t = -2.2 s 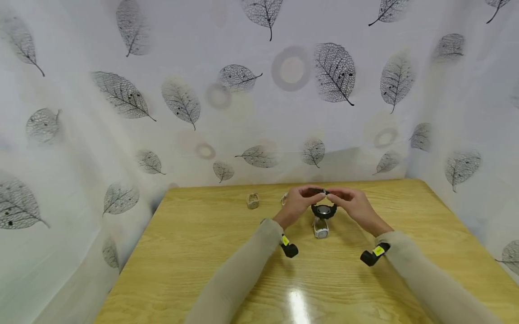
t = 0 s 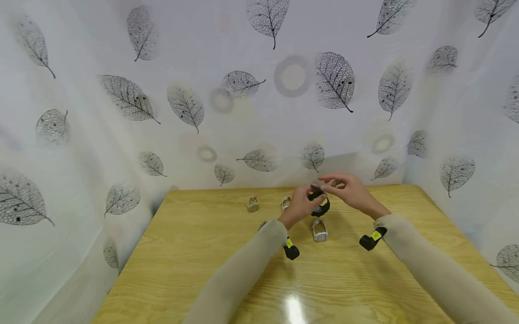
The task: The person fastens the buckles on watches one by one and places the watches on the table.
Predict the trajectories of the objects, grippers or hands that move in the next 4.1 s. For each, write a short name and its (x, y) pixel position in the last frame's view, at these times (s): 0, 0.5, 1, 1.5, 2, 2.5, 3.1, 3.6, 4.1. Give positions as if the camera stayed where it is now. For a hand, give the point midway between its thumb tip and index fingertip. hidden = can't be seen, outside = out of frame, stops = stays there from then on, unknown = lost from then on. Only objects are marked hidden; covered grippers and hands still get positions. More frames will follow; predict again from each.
right hand: (321, 184) (315, 189) (315, 189) (319, 188) (320, 188) (328, 184) (333, 184) (331, 185) (328, 186)

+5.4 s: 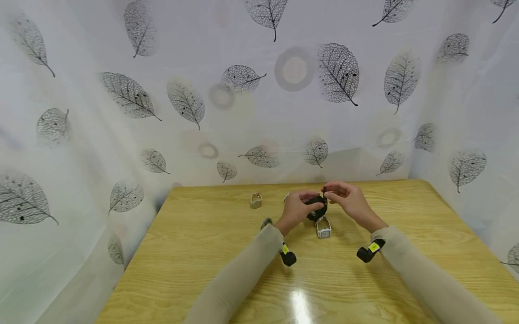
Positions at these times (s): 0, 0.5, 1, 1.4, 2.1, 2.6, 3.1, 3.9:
left hand: (323, 199) (321, 199) (311, 202) (307, 200) (308, 200) (305, 199) stops
right hand: (325, 190) (322, 192) (323, 190) (321, 191) (314, 201) (317, 200) stops

